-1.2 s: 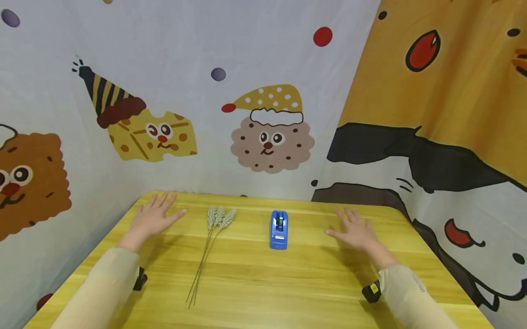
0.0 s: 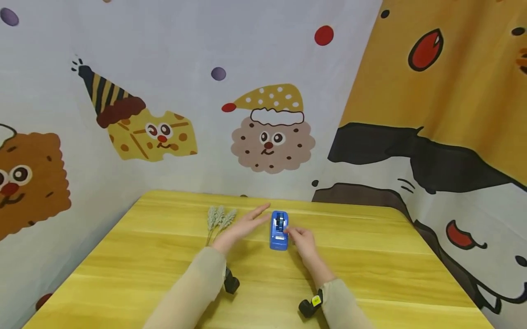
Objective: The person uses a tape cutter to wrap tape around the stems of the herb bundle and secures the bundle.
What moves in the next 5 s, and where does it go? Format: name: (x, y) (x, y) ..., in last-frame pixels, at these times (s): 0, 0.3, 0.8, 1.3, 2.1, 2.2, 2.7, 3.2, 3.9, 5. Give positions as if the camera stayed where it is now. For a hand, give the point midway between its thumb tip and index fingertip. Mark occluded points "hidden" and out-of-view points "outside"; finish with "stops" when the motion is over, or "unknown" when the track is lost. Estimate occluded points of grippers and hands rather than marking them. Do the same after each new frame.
left hand: (271, 210) (277, 215) (281, 216) (281, 217) (279, 223) stops
right hand: (287, 231) (285, 234) (284, 234) (283, 236) (281, 237) (281, 237) (281, 236) (281, 236) (281, 235) (281, 242)

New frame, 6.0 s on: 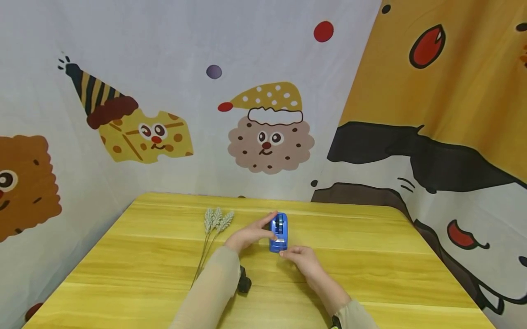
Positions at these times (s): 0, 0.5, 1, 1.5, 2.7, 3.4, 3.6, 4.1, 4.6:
clear tape strip: (280, 246) (281, 252) (281, 257) (281, 258) (281, 265) stops
left hand: (279, 225) (279, 225) (279, 225) (279, 225) (279, 225) (263, 219) (243, 218) (209, 235) (210, 241)
right hand: (282, 257) (282, 266) (283, 275) (283, 277) (283, 288) stops

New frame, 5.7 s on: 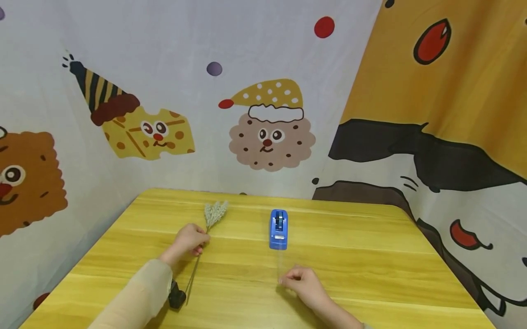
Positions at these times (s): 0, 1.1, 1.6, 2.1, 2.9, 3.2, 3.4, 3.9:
pale green herb bundle: (207, 232) (217, 237) (210, 245) (204, 269) (216, 278) (226, 286) (244, 285) (277, 274)
left hand: (208, 239) (209, 233) (208, 232) (205, 241) (210, 275) (228, 275) (242, 270) (268, 265)
right hand: (282, 284) (282, 284) (282, 284) (281, 284) (285, 265) (283, 263) stops

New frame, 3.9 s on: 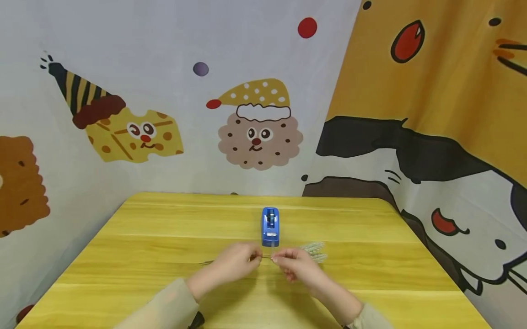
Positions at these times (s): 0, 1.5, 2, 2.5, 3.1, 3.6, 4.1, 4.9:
pale green herb bundle: (269, 259) (274, 266) (282, 261) (281, 260) (283, 258) (283, 260) stops
left hand: (261, 262) (268, 271) (268, 268) (272, 265) (271, 263) (270, 266) stops
right hand: (274, 261) (272, 274) (272, 273) (274, 271) (275, 264) stops

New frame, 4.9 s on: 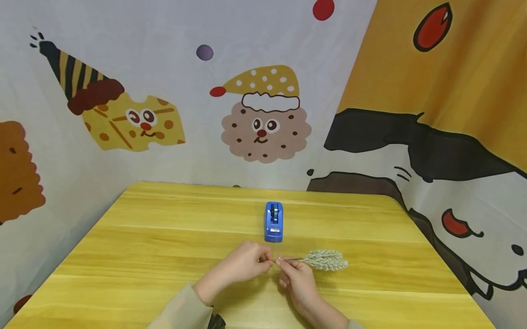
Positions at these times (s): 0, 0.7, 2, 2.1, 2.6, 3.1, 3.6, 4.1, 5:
right hand: (277, 263) (286, 266) (290, 270) (288, 269) (287, 267) stops

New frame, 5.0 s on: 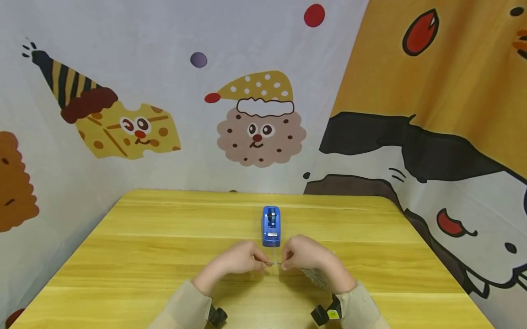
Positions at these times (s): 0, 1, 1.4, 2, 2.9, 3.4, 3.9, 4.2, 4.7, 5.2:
left hand: (268, 269) (268, 265) (267, 265) (268, 262) (266, 262) (267, 262) (267, 260) stops
right hand: (286, 269) (283, 266) (284, 265) (283, 262) (283, 262) stops

